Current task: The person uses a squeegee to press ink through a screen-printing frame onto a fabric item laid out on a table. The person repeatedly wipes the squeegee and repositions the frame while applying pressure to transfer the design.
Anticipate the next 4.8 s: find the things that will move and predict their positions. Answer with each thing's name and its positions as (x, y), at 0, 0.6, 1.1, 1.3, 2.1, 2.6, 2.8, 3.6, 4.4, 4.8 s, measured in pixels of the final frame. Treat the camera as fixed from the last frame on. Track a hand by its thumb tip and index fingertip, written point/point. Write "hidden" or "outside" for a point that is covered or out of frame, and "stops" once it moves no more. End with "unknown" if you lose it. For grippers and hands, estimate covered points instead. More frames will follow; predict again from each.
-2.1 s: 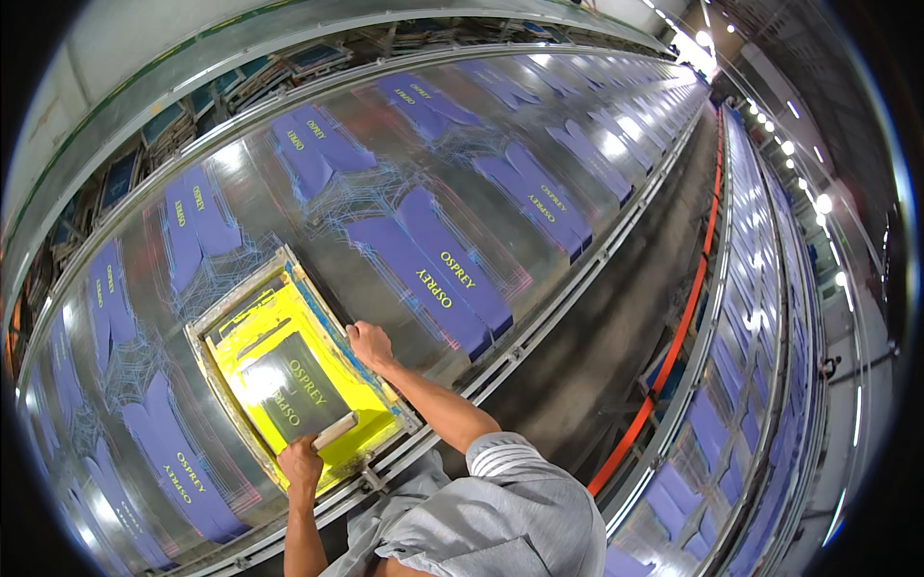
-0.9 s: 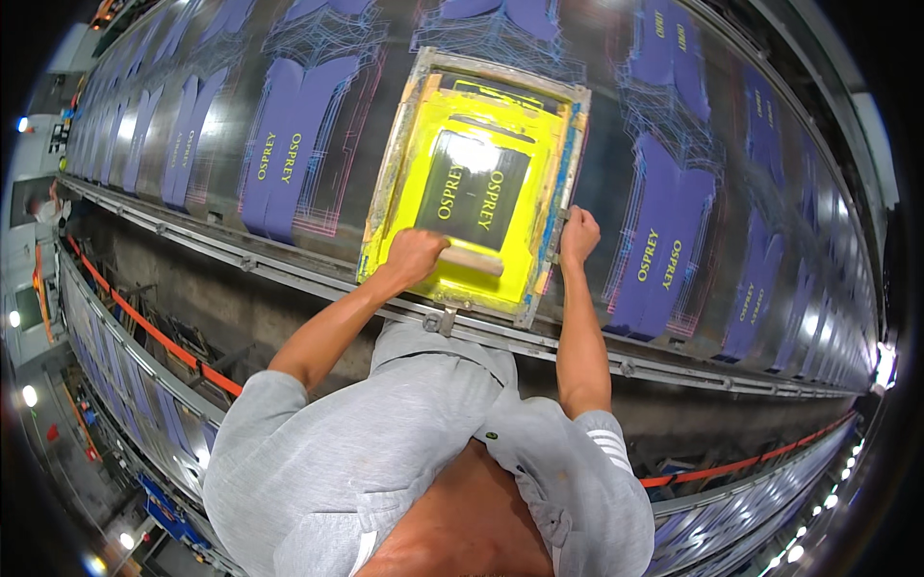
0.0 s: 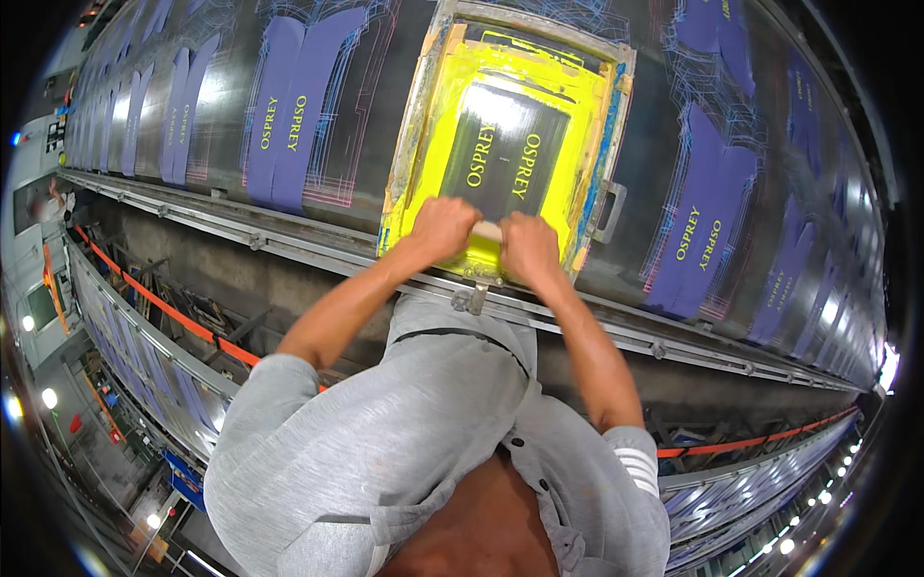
screen-printing frame with yellow ink: (505, 147) (505, 147) (505, 147) (505, 147) (471, 141) (310, 112) (314, 115) (304, 121) (289, 115) (289, 115)
wooden-handled squeegee: (485, 232) (495, 214) (530, 106) (512, 168) (461, 232) (301, 151) (314, 82) (296, 197) (319, 93) (305, 152)
left hand: (466, 222)/(471, 219) (473, 206)/(486, 202) (500, 105)/(506, 104) (485, 164)/(495, 162) (428, 231)/(442, 219) (279, 152)/(293, 141) (291, 88)/(306, 79) (277, 203)/(287, 191) (301, 98)/(306, 95) (283, 157)/(293, 152)
right hand: (513, 234)/(511, 230) (520, 218)/(517, 214) (551, 120)/(548, 118) (534, 175)/(532, 172) (599, 162)/(597, 159) (416, 125)/(416, 128) (420, 128)/(421, 133) (410, 117)/(416, 119) (335, 95)/(339, 96) (322, 157)/(325, 157)

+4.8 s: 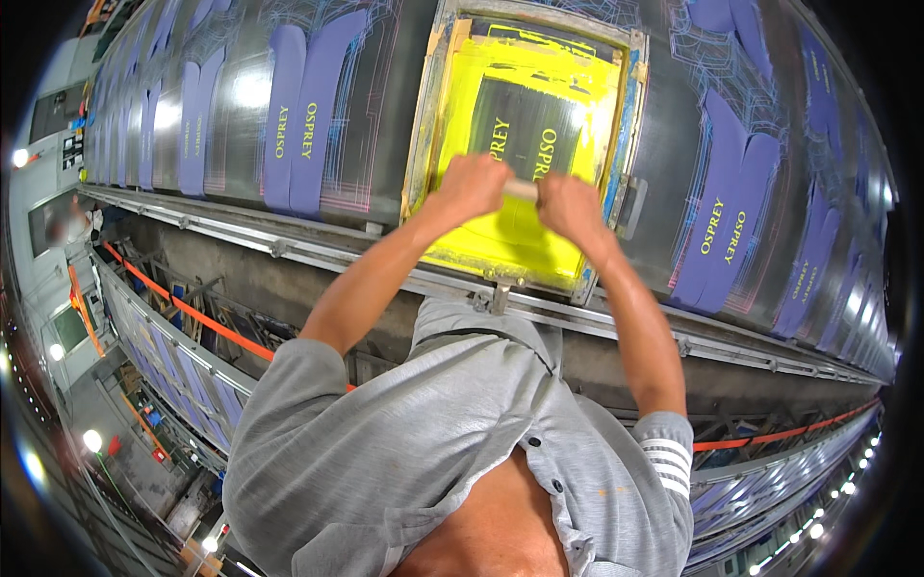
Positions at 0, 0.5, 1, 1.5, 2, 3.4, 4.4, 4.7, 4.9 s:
screen-printing frame with yellow ink: (525, 144) (525, 144) (525, 144) (525, 144) (514, 149) (480, 130) stops
wooden-handled squeegee: (521, 189) (522, 187) (543, 102) (506, 244) (500, 232) (501, 121) (499, 92) (476, 173) (465, 212)
left hand: (488, 191)/(500, 186) (494, 184)/(507, 180) (513, 102)/(525, 97) (480, 236)/(495, 226) (468, 231)/(483, 221) (467, 115)/(478, 112) (470, 94)/(474, 92) (450, 174)/(456, 175) (444, 206)/(450, 206)
right hand: (549, 200)/(548, 199) (548, 192)/(546, 188) (571, 110)/(568, 110) (517, 252)/(525, 229) (642, 166)/(637, 170) (583, 118)/(597, 113) (523, 103)/(522, 102) (496, 182)/(497, 179) (487, 215)/(487, 214)

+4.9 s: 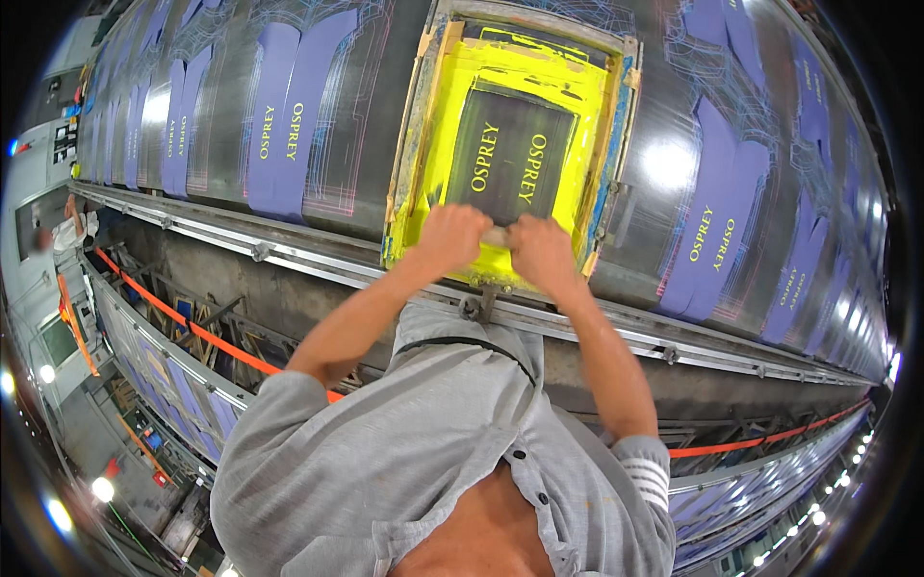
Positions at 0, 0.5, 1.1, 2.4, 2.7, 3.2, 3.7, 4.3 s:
screen-printing frame with yellow ink: (514, 147) (514, 147) (509, 158) (304, 122) (320, 125) stops
wooden-handled squeegee: (497, 237) (526, 140) (505, 240) (341, 128) (355, 72) (332, 159) (330, 153) (352, 69)
left hand: (474, 231)/(480, 230) (499, 138)/(506, 136) (470, 236)/(487, 226) (313, 128)/(321, 128) (329, 74)/(338, 73) (308, 158)/(315, 159) (307, 157)/(312, 157) (327, 72)/(335, 69)
right hand: (520, 240)/(520, 239) (552, 150)/(551, 148) (625, 179)/(625, 180) (395, 86)/(410, 74) (369, 79)/(375, 74) (349, 165)/(352, 163) (345, 160)/(347, 155) (369, 75)/(369, 72)

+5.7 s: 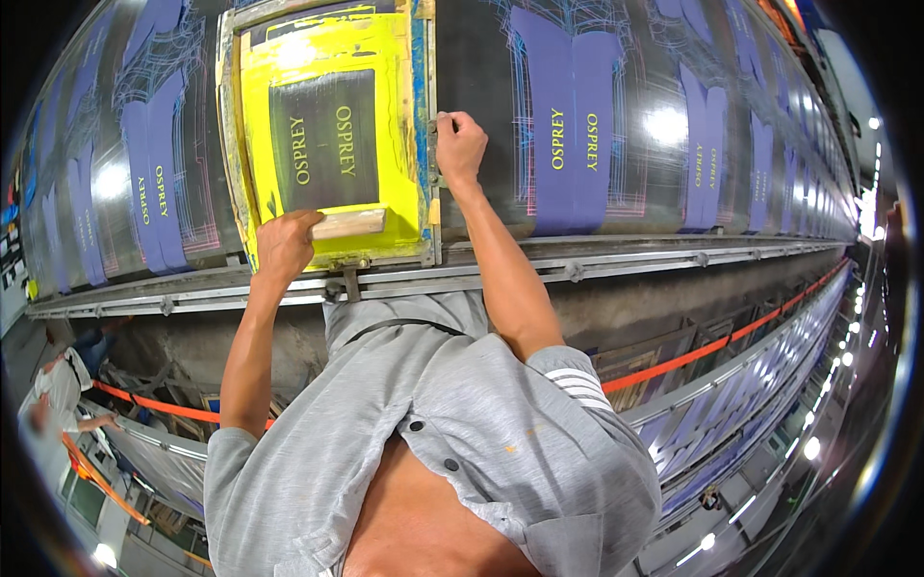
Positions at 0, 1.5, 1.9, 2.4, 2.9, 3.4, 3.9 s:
screen-printing frame with yellow ink: (329, 133) (309, 133) (309, 133) (309, 133) (309, 133) (334, 134) (162, 186)
wooden-handled squeegee: (329, 226) (330, 157) (334, 117) (327, 109) (337, 210) (340, 215) (173, 251)
left hand: (303, 230)/(319, 216) (299, 166)/(307, 162) (304, 127)/(312, 123) (298, 120)/(305, 116) (311, 215)/(320, 206) (313, 221)/(323, 212) (159, 258)/(165, 242)
right hand: (443, 114)/(443, 120) (355, 156)/(352, 154) (358, 114)/(356, 113) (352, 112)/(350, 107) (360, 213)/(353, 201) (465, 100)/(467, 102) (236, 144)/(245, 144)

